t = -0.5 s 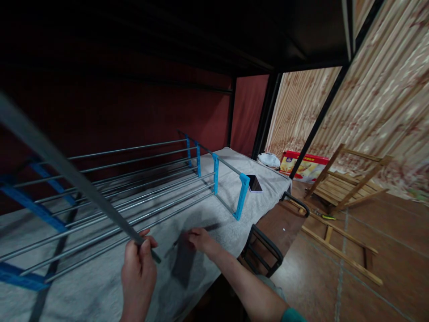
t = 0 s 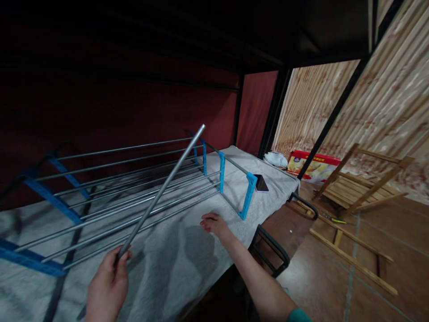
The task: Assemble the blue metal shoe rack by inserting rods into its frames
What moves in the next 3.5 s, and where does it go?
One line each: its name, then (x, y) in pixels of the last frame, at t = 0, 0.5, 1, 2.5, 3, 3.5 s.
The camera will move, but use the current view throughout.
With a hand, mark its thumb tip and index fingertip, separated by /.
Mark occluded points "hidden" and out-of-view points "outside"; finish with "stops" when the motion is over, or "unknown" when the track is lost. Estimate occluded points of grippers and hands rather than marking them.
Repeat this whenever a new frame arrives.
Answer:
gray metal rod: (149, 210) (150, 234) (154, 243) (158, 238) (168, 236) (163, 234)
left hand: (127, 255)/(128, 250) (121, 264)/(126, 257) (124, 269)/(132, 260) (124, 260)/(128, 256) (89, 281)/(100, 274) (64, 280)/(56, 275)
right hand: (203, 220)/(203, 219) (211, 210)/(212, 208) (224, 200)/(224, 199) (230, 194)/(232, 196) (231, 200)/(233, 201) (228, 203)/(231, 203)

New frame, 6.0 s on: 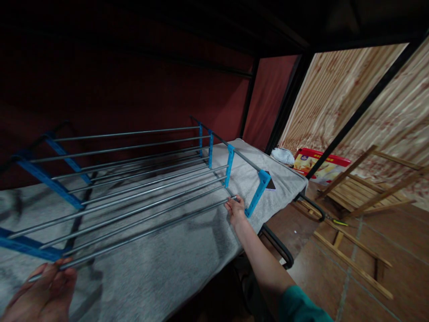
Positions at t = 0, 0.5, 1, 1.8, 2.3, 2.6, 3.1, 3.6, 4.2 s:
gray metal rod: (154, 230) (153, 229) (147, 232) (142, 221) (98, 215) (27, 188) (153, 207) (147, 231) (161, 231)
right hand: (229, 198)/(237, 197) (229, 197)/(237, 197) (229, 201)/(236, 198) (226, 205)/(231, 201) (205, 216)/(207, 213) (197, 222)/(197, 220) (208, 207)/(208, 206) (216, 197)/(215, 195) (226, 189)/(227, 193)

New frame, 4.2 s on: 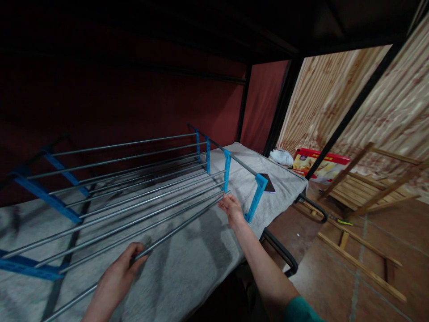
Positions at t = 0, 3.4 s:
gray metal rod: (160, 241) (160, 233)
left hand: (146, 256)/(142, 252) (42, 284)/(17, 290)
right hand: (224, 195)/(226, 199) (233, 200)/(239, 200)

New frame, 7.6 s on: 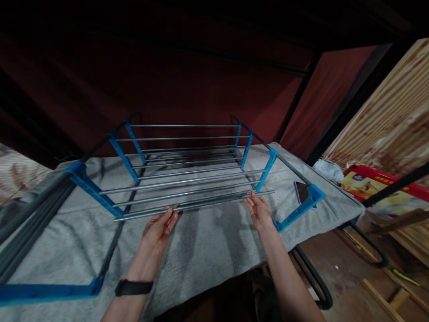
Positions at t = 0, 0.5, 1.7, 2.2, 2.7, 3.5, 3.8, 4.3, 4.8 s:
gray metal rod: (198, 205) (198, 206) (196, 206) (196, 206) (197, 206) (145, 233) (192, 204) (186, 203) (172, 196)
left hand: (171, 213)/(168, 212) (173, 211)/(169, 211) (175, 213)/(171, 211) (178, 214)/(176, 208) (182, 208)/(178, 208) (183, 205)/(182, 205) (185, 204)/(183, 202) (184, 203)/(180, 201) (178, 197)/(173, 194)
right hand: (252, 193)/(254, 196) (244, 197)/(249, 201) (240, 200)/(243, 200) (237, 201)/(241, 201) (238, 201)/(242, 202) (240, 204)/(242, 204) (240, 205)/(242, 205) (244, 204)/(246, 204) (248, 205)/(253, 205)

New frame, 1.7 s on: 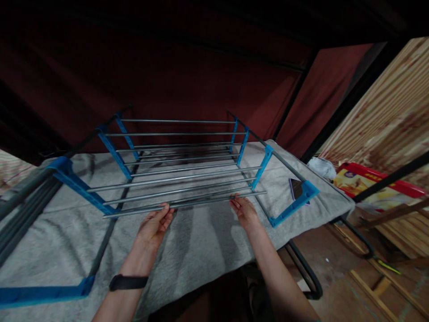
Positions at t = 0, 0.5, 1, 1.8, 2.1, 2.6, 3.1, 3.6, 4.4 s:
gray metal rod: (191, 203) (191, 204) (192, 203) (138, 231) (187, 201) (181, 200) (166, 193) (126, 178) (200, 140)
left hand: (170, 211)/(165, 208) (172, 211)/(170, 205) (176, 205)/(172, 206) (177, 202)/(176, 202) (179, 201)/(177, 200) (178, 200)/(174, 199) (171, 195)/(166, 191) (179, 195)/(176, 188) (186, 201)/(189, 197)
right hand: (236, 197)/(239, 197) (233, 198)/(236, 198) (234, 198)/(237, 199) (236, 201)/(238, 201) (235, 202)/(237, 202) (239, 201)/(242, 201) (243, 202)/(248, 201) (222, 212)/(224, 209) (218, 212)/(217, 209)

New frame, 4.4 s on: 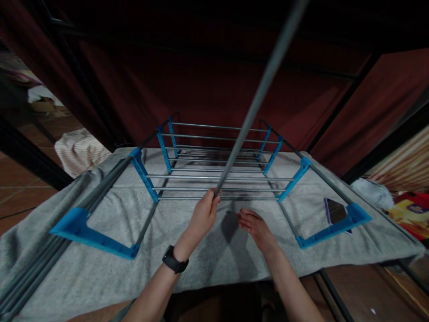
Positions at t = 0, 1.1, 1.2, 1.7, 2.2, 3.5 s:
gray metal rod: (238, 145) (234, 207) (229, 207) (229, 210) (230, 212) hidden
left hand: (218, 198)/(221, 195) (194, 209)/(202, 206) (194, 209)/(202, 207) (200, 212)/(206, 210) (203, 215)/(208, 214) (168, 205)/(174, 201)
right hand: (244, 216)/(242, 212) (256, 213)/(256, 205) (257, 213)/(257, 205) (268, 212)/(269, 209) (277, 213)/(277, 211) (285, 202)/(304, 204)

